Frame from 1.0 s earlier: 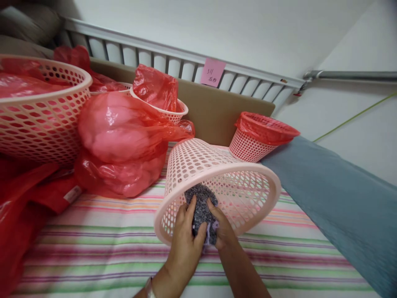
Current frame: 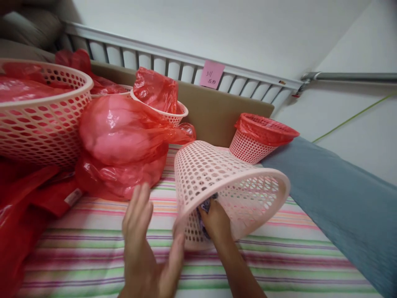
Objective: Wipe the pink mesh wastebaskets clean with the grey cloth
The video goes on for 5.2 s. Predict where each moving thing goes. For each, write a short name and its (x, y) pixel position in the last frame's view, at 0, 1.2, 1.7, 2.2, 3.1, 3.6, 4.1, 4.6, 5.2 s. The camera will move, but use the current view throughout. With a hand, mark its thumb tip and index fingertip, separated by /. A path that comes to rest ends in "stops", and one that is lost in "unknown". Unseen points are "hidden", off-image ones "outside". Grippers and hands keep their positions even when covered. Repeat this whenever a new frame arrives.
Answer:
pink mesh wastebasket: (226, 192) (228, 191) (234, 191) (233, 191) (230, 192) (229, 189) (229, 189) (229, 191) (225, 188)
grey cloth with purple trim: (205, 209) (200, 203) (203, 213) (200, 218) (200, 209) (196, 205) (191, 208) (200, 210) (198, 208)
left hand: (173, 234)/(144, 211) (205, 243)/(203, 216) (194, 233)/(201, 222) (203, 237)/(200, 213) (182, 219)/(179, 201) (195, 226)/(188, 205) (193, 227)/(191, 211) (185, 221)/(179, 201) (193, 225)/(182, 201)
right hand: (202, 204)/(207, 201) (198, 206)/(198, 199) (203, 204)/(202, 196) (196, 205)/(197, 195) (201, 206)/(200, 197) (198, 207)/(198, 197) (194, 210)/(193, 198) (200, 206)/(201, 198) unknown

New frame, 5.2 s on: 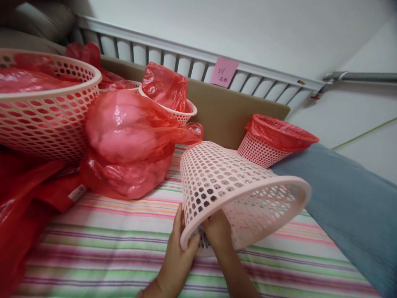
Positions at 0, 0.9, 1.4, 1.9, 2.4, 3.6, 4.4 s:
grey cloth with purple trim: (203, 212) (200, 208) (199, 220) (200, 210) (201, 211) (203, 209) (202, 213)

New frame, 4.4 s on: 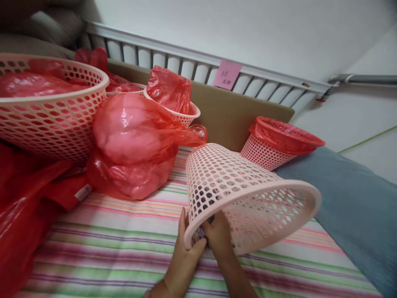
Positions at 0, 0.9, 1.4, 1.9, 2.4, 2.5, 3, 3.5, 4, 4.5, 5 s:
grey cloth with purple trim: (205, 215) (203, 209) (201, 219) (202, 221) (203, 222) (204, 222) (206, 220) (205, 221) (215, 219) (205, 211) (206, 227)
left hand: (202, 234)/(186, 206) (200, 232)/(183, 203) (197, 231)/(193, 212) (199, 230)/(192, 208) (197, 229)/(192, 209) (198, 230)/(193, 210) (199, 230)/(194, 211) (200, 230)/(196, 211) (200, 226)/(196, 206) (203, 238)/(200, 215) (202, 243)/(202, 217)

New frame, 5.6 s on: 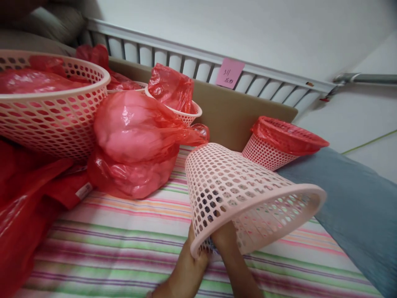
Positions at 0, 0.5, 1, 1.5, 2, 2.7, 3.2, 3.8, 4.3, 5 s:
pink mesh wastebasket: (244, 199) (244, 199) (246, 199) (253, 205) (253, 207) (250, 213) (266, 222) (258, 218) (256, 216) (261, 211)
grey cloth with purple trim: (208, 219) (207, 217) (210, 235) (211, 217) (210, 226) (199, 220) (206, 217) (214, 214) (202, 222) (222, 216)
left hand: (211, 246)/(209, 221) (210, 248)/(209, 221) (212, 250)/(211, 224) (204, 252)/(209, 235) (200, 245)/(204, 232) (185, 210)/(185, 200) (198, 234)/(204, 226) (190, 215)/(192, 209) (189, 214)/(190, 206) (198, 229)/(204, 220)
right hand: (206, 213)/(207, 205) (209, 215)/(208, 205) (204, 214)/(204, 202) (212, 215)/(211, 205) (210, 217)/(207, 207) (198, 224)/(195, 210) unknown

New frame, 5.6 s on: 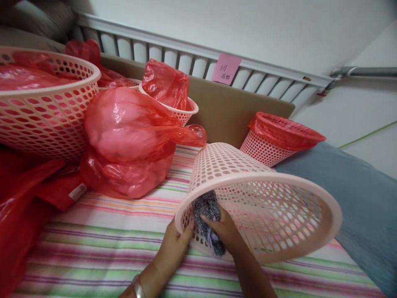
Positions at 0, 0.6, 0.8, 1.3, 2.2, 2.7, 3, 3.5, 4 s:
grey cloth with purple trim: (208, 217) (209, 221) (207, 220) (209, 219) (210, 222) (217, 216) (209, 217) (211, 222) (204, 220)
left hand: (193, 220)/(193, 208) (193, 223)/(196, 215) (193, 223)/(195, 210) (190, 221)/(190, 204) (201, 230)/(199, 213) (199, 230)/(192, 203) (190, 218)/(187, 199) (198, 227)/(190, 201) (190, 221)/(183, 199)
right hand: (201, 214)/(203, 204) (201, 209)/(205, 199) (200, 211)/(201, 203) (204, 207)/(206, 199) (202, 206)/(205, 198) (212, 204)/(216, 198) (206, 213)/(205, 200) (204, 207)/(208, 199) (201, 216)/(199, 202)

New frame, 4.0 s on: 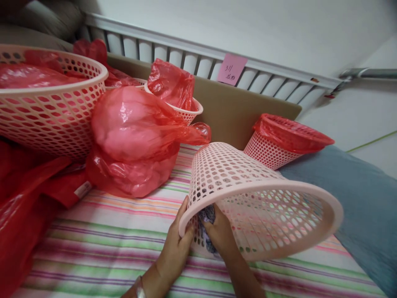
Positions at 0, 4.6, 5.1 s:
grey cloth with purple trim: (208, 222) (263, 250) (263, 250)

